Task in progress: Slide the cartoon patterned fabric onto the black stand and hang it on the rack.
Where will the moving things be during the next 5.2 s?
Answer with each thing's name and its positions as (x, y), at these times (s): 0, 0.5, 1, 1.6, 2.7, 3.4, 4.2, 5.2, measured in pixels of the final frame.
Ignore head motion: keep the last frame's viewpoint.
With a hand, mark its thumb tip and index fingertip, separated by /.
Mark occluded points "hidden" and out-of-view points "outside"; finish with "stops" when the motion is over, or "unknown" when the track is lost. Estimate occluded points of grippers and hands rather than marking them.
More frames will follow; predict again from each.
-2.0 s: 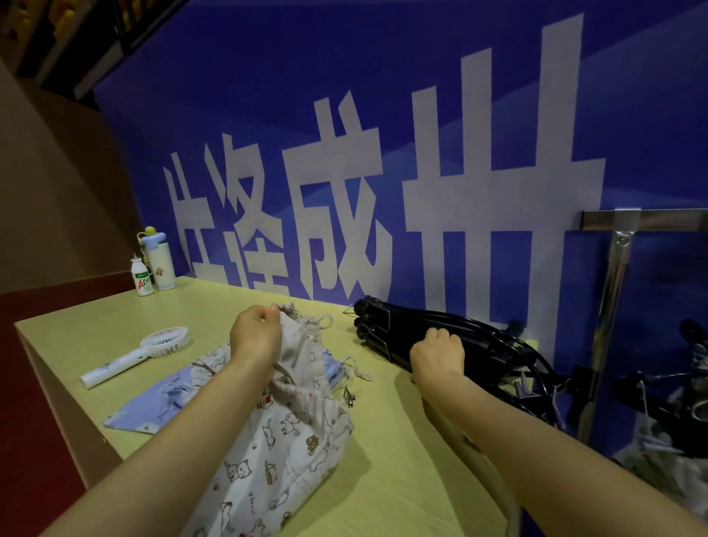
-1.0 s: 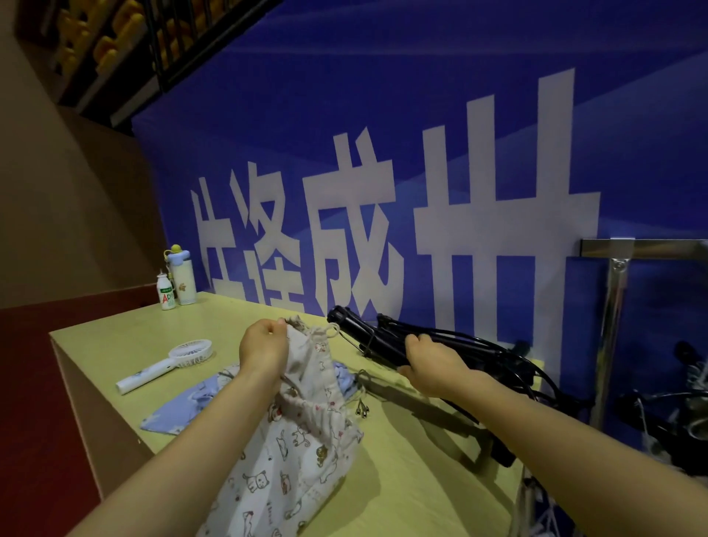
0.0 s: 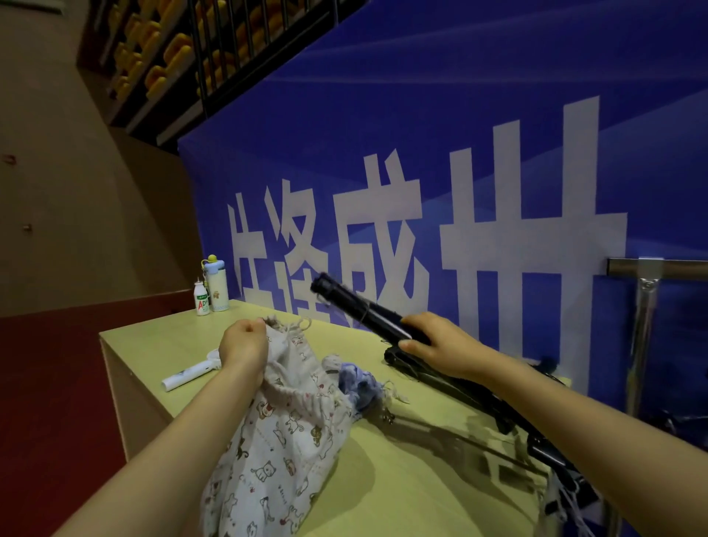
white cartoon-print drawstring bag: (282, 437) (292, 444) (287, 406) (290, 409) (285, 408) (259, 398) (263, 459) (268, 465)
black hand pump with hose: (426, 349) (406, 406) (427, 423) (423, 452) (409, 452) (380, 376) (282, 351) (273, 356)
black hand pump with hose: (442, 379) (442, 379) (442, 379) (482, 387) (453, 369) (440, 383) stops
left hand: (255, 319)/(265, 337) (330, 327)/(336, 343) (402, 357)/(395, 366) (392, 363)/(385, 375) (387, 365)/(381, 389) (317, 304)/(324, 329) (240, 304)/(260, 326) (300, 283)/(299, 281)
right hand: (397, 340)/(393, 329) (390, 412)/(379, 392) (403, 423)/(396, 386) (486, 414)/(469, 408) (481, 392)/(497, 385) (465, 305)/(460, 350) (275, 252)/(297, 260) (318, 296)/(331, 305)

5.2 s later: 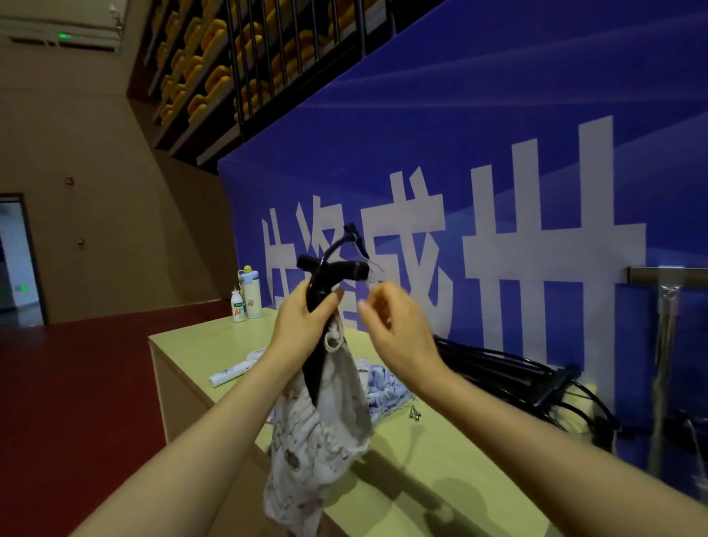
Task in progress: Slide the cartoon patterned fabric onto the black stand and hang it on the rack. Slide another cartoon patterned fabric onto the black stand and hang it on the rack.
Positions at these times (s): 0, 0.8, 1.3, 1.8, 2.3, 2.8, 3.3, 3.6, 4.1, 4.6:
white cartoon-print drawstring bag: (315, 437) (499, 481) outside outside outside outside outside outside outside hidden
black hand pump with hose: (316, 349) (468, 316) outside outside outside outside outside outside outside hidden
left hand: (338, 288)/(337, 286) (495, 226)/(495, 239) outside outside outside outside outside outside (442, 371)/(450, 378) (373, 384)/(368, 390)
right hand: (355, 298)/(365, 306) (545, 192)/(522, 193) outside outside outside outside outside outside (508, 369)/(514, 376) (421, 407)/(428, 404)

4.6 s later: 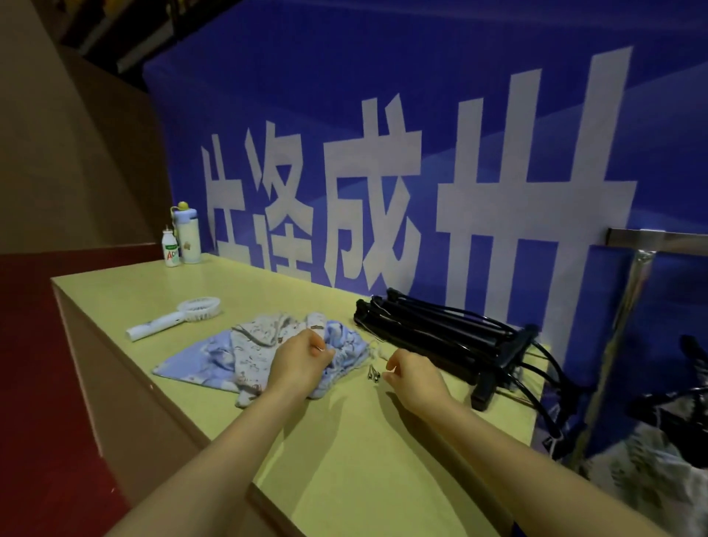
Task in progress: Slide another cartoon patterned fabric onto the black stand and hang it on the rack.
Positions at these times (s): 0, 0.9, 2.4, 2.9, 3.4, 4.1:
white cartoon-print drawstring bag: (263, 349) (263, 349) (304, 385) (338, 373) (338, 366) (131, 358)
left hand: (330, 343)/(324, 349) (326, 345)/(326, 348) (274, 314)/(259, 305) (294, 297)/(306, 310) (311, 298)/(320, 298) (148, 229)/(145, 247)
right hand: (383, 368)/(389, 365) (390, 367)/(386, 371) (322, 322)/(313, 327) (342, 291)/(341, 294) (336, 267)/(326, 272) (104, 261)/(80, 276)

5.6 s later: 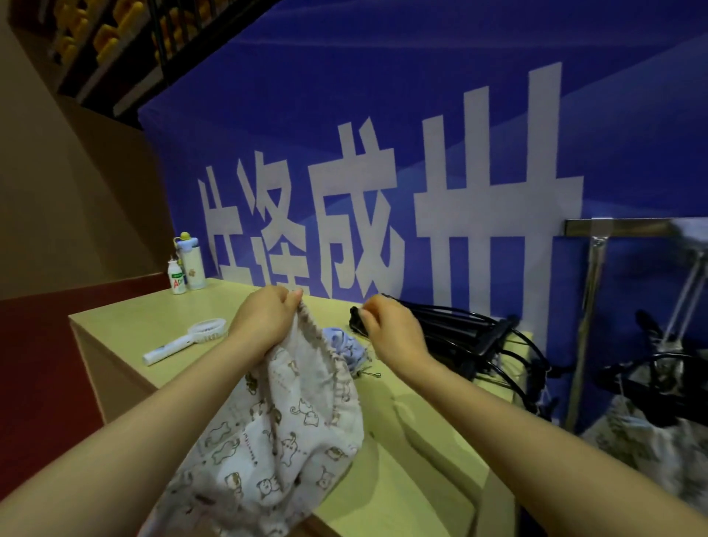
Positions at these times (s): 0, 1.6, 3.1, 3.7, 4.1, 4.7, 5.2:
white cartoon-print drawstring bag: (282, 426) (203, 430) (251, 447) (283, 466) (283, 462) (261, 473) (262, 479)
black hand pump with hose: (437, 347) (360, 265) (243, 276) (236, 333) (253, 328) (238, 329) (257, 322)
left hand: (296, 283)/(291, 313) (183, 288)/(183, 313) (221, 303)/(227, 309) (220, 311)/(238, 326) (241, 286)/(277, 315) (242, 297)/(257, 314) (249, 293)/(256, 303)
right hand: (361, 308)/(364, 317) (381, 287)/(399, 269) (274, 370)/(296, 366) (275, 316)/(257, 310) (293, 307)/(275, 310) (236, 357)/(238, 334) (266, 378)/(242, 365)

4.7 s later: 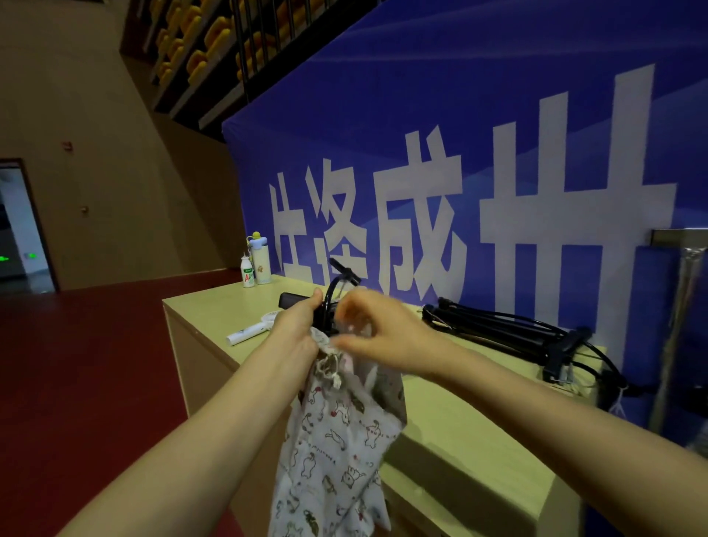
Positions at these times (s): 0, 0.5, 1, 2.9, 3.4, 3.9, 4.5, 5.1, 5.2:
white cartoon-print drawstring bag: (337, 443) (341, 445) (354, 434) outside outside outside outside outside outside
black hand pump with hose: (324, 316) (337, 310) (346, 307) hidden hidden hidden outside hidden outside
left hand: (324, 289)/(337, 304) (330, 286)/(334, 295) (344, 282)/(350, 294) outside outside outside outside outside outside
right hand: (331, 336)/(331, 317) (350, 358)/(332, 345) (371, 336)/(358, 344) outside outside outside outside outside outside

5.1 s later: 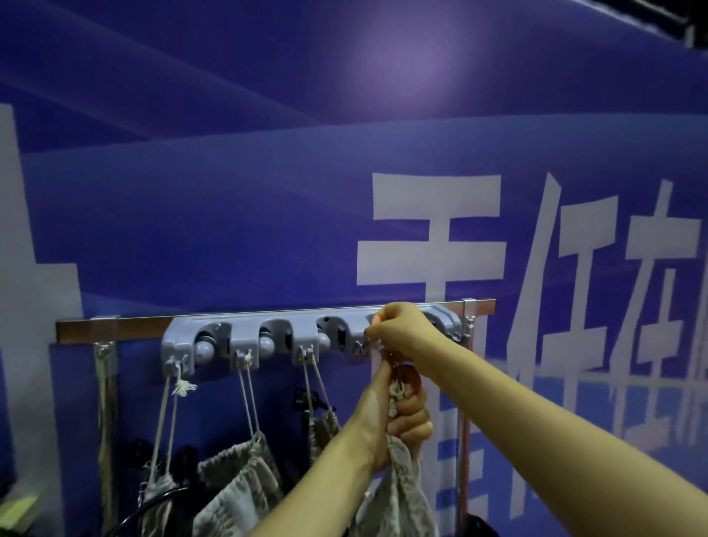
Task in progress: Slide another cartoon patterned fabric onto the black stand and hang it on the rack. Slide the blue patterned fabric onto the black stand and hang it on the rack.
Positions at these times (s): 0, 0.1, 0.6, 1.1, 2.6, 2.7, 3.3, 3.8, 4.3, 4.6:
white cartoon-print drawstring bag: (396, 498) (398, 488) (364, 471) (383, 500) hidden hidden hidden hidden hidden hidden
black hand pump with hose: (476, 527) (463, 532) outside outside hidden hidden hidden hidden hidden hidden
left hand: (392, 348)/(401, 399) (390, 344)/(399, 394) (357, 338)/(373, 370) (360, 355)/(368, 382) unknown
right hand: (372, 337)/(373, 334) (369, 333)/(372, 330) (373, 334)/(374, 339) (388, 354)/(383, 363) unknown

